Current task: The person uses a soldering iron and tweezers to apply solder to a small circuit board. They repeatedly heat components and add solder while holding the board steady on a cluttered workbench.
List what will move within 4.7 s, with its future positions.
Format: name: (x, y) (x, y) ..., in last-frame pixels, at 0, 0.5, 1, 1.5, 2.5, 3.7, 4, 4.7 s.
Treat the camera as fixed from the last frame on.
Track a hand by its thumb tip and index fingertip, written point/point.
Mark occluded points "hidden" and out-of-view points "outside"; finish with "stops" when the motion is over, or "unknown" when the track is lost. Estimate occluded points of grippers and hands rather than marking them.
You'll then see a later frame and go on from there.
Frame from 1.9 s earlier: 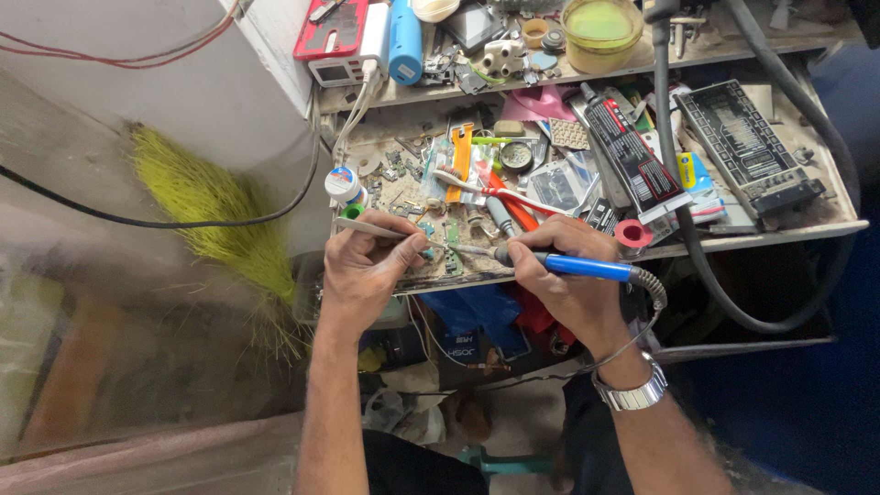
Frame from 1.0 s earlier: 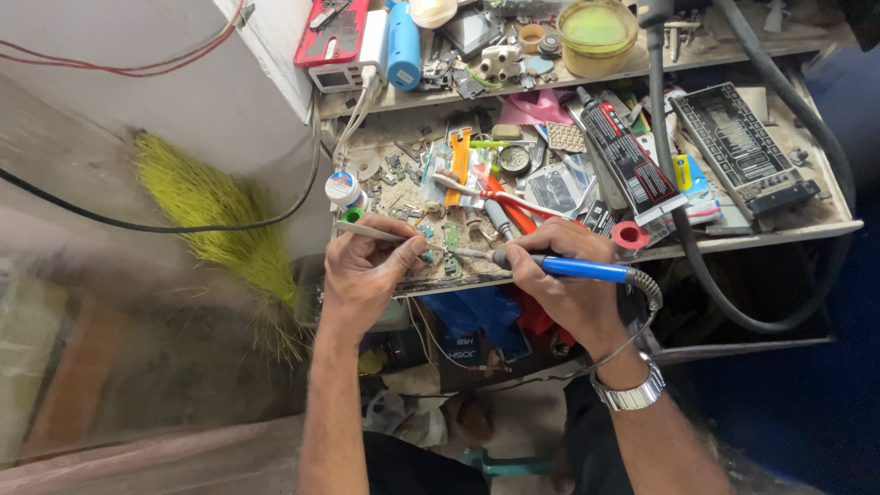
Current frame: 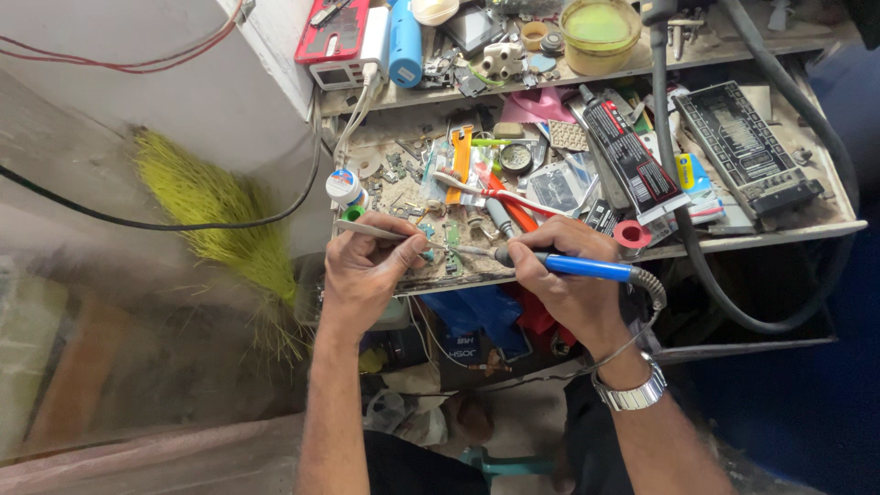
blue-handled soldering iron: (557, 263) (530, 271) (532, 273) (533, 276) (526, 270) (522, 284) stops
metal tweezers: (385, 234) (354, 234) (369, 240) (376, 242) (374, 236) stops
left hand: (421, 241)/(414, 234) (390, 230)/(380, 227) (407, 243)/(393, 234) stops
right hand: (518, 248)/(522, 249) (483, 262)/(492, 239) (492, 258)/(494, 248) (492, 262)/(494, 253) (487, 256)/(489, 247) (481, 269)/(487, 261) stops

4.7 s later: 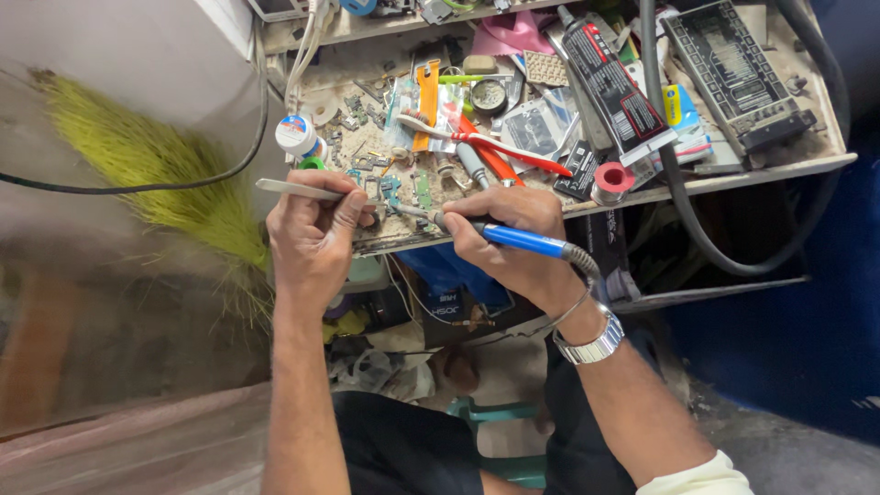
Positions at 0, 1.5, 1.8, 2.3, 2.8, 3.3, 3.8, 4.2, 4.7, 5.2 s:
blue-handled soldering iron: (495, 232) (493, 230) (493, 230) (490, 234) (473, 233) (475, 235) (484, 230) (487, 230) (481, 225) (474, 228)
metal tweezers: (320, 194) (323, 199) (322, 199) (307, 198) (309, 195) (310, 196) (301, 195) (311, 180) (312, 192) (318, 192)
left hand: (364, 193)/(346, 187) (365, 196)/(347, 190) (362, 198)/(347, 191) (347, 192)/(335, 192) (346, 188)/(330, 189) (347, 189)/(331, 190) (342, 187)/(328, 190) (346, 175)/(335, 175) (342, 193)/(327, 188) (346, 193)/(329, 188)
right hand: (450, 218)/(456, 212) (451, 215)/(453, 206) (452, 215)/(452, 206) (441, 225)/(445, 210) (426, 240)/(431, 209) (429, 235)/(433, 211) (436, 226)/(439, 202) (446, 214)/(441, 196) (438, 212)/(437, 199) (434, 212)/(429, 201)

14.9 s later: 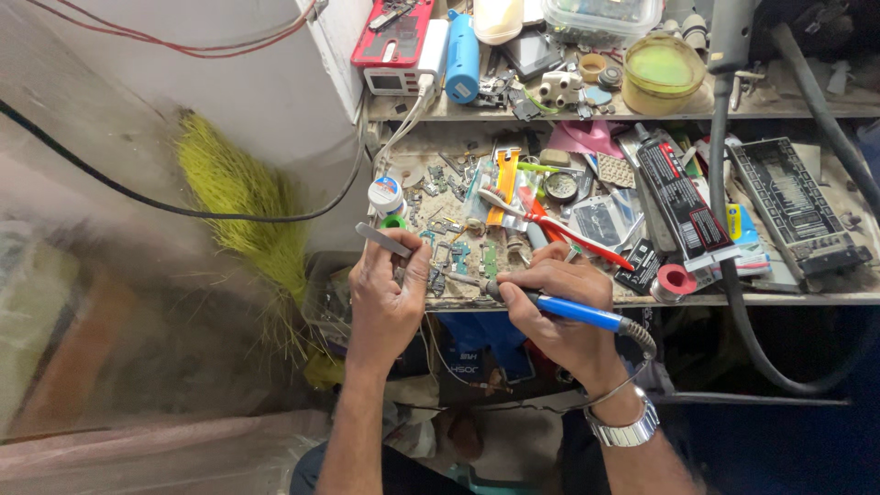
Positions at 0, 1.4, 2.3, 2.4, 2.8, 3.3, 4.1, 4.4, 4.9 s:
blue-handled soldering iron: (546, 304) (529, 296) (528, 298) (530, 299) (527, 296) stops
left hand: (427, 248)/(413, 244) (405, 237)/(395, 239) stops
right hand: (507, 283)/(506, 277) (490, 292)/(494, 267) stops

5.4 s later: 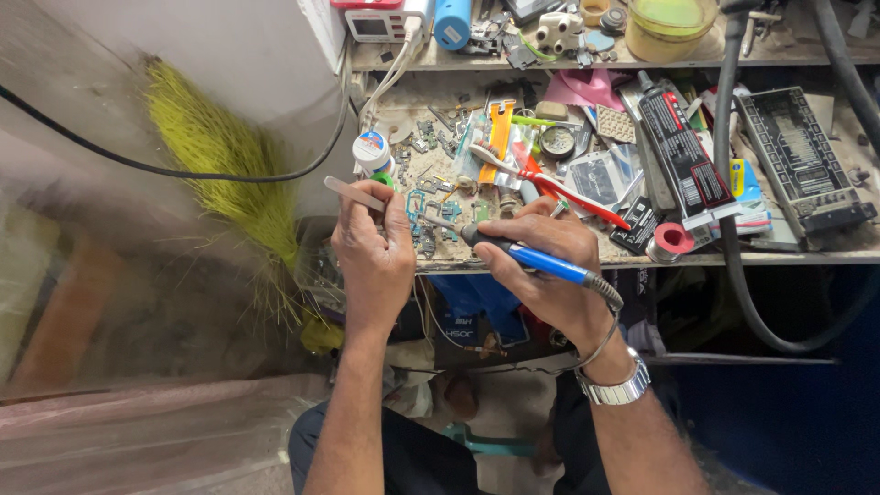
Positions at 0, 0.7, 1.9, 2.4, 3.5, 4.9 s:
blue-handled soldering iron: (520, 253) (521, 255) (523, 253) (521, 254) (520, 256) (565, 241)
left hand: (397, 197)/(386, 196) (397, 197)/(387, 197) (397, 196)/(386, 196) (388, 193)/(379, 194) (395, 195)/(384, 196) (417, 206)/(407, 198)
right hand: (481, 247)/(487, 226) (482, 249)/(485, 230) (485, 245)/(488, 226) (484, 248)/(487, 227) (481, 250)/(484, 231) (522, 217)/(532, 205)

